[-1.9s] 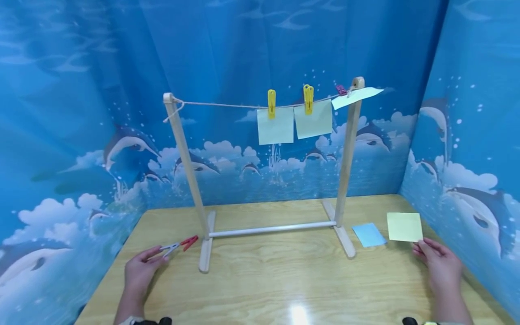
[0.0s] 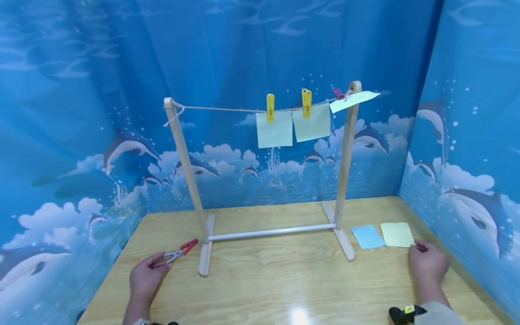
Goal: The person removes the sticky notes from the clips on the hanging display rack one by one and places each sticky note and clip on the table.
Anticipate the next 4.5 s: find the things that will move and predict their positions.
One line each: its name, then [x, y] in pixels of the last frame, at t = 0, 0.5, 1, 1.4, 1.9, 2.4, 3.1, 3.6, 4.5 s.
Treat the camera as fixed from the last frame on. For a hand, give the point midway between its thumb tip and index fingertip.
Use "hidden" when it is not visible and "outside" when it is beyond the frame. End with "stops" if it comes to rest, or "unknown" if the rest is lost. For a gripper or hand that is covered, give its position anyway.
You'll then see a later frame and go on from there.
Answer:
left hand: [165, 260] [164, 260] [158, 259] [164, 248] [173, 239] [182, 232] [204, 210] [220, 194] [236, 159]
right hand: [416, 245] [418, 243] [402, 230] [390, 220] [381, 215] [372, 212] [354, 198] [339, 187] [314, 167]

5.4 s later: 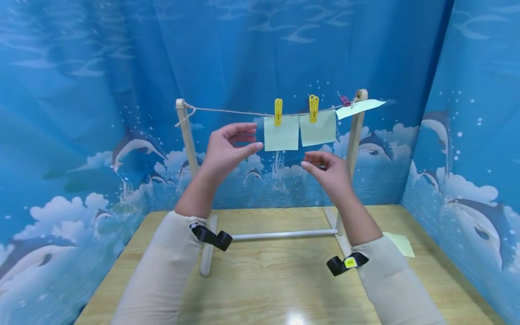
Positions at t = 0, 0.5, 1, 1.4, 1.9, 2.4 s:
left hand: [259, 133] [264, 116] [276, 103] [277, 101] [280, 98] [282, 104]
right hand: [303, 157] [299, 152] [294, 147] stops

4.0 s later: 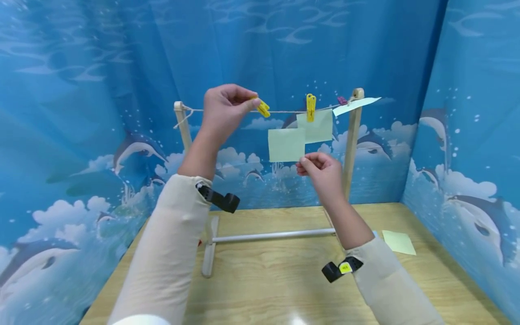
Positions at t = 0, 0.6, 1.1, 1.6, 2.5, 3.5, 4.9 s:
yellow clothespin: [262, 108] [250, 130] [241, 155] [230, 170] [223, 189] [206, 216] [179, 265]
light green sticky note: [287, 144] [296, 162] [307, 173] [316, 180] [333, 192] [355, 210] [382, 252]
left hand: [257, 97] [243, 122] [234, 147] [223, 164] [216, 187] [200, 214] [171, 270]
right hand: [300, 157] [313, 171] [325, 180] [334, 190] [350, 202] [371, 222] [397, 264]

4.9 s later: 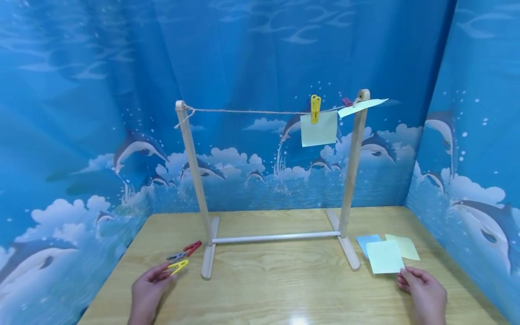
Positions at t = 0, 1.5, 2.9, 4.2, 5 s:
light green sticky note: [385, 256] [378, 262] [375, 267] stops
left hand: [170, 271] [175, 275] [191, 264] [249, 211] [279, 174]
right hand: [400, 269] [399, 275] [391, 257] [355, 213] [349, 161]

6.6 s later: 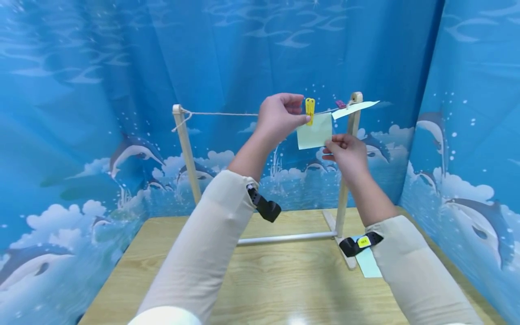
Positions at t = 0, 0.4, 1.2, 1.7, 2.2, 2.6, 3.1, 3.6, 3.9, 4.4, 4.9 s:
yellow clothespin: [310, 112] [310, 112] [308, 114] [299, 113] [281, 131] [269, 143] [252, 164] [235, 180] [225, 188] [211, 203] [198, 220]
light green sticky note: [314, 131] [314, 131] [316, 137] [323, 151] [326, 162] [329, 168] [334, 179] [338, 187] [342, 190] [350, 198] [361, 210]
left hand: [306, 107] [313, 102] [306, 103] [294, 102] [276, 119] [263, 135] [245, 158] [229, 177] [220, 187] [205, 201] [192, 221]
right hand: [327, 138] [327, 138] [328, 148] [333, 162] [338, 172] [342, 178] [346, 190] [350, 198] [353, 202] [362, 210] [373, 222]

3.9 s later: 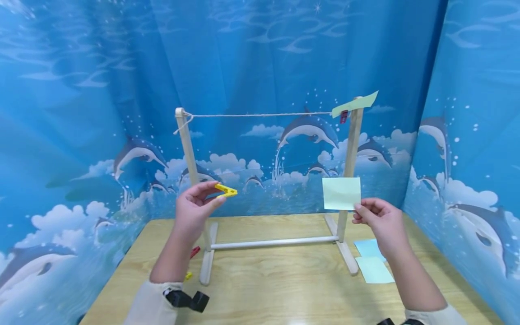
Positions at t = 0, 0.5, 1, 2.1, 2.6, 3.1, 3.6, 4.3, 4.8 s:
yellow clothespin: [226, 190] [212, 205] [199, 222] [156, 264] [143, 279] [149, 280] [156, 282] stops
light green sticky note: [342, 193] [350, 202] [361, 214] [398, 244] [408, 255] [407, 262] [402, 273] [404, 277] [404, 277]
left hand: [221, 189] [206, 202] [193, 222] [149, 267] [136, 284] [143, 286] [149, 288] [148, 286] [147, 277]
right hand: [354, 205] [362, 214] [374, 226] [414, 258] [425, 266] [424, 272] [419, 281] [424, 283] [422, 266]

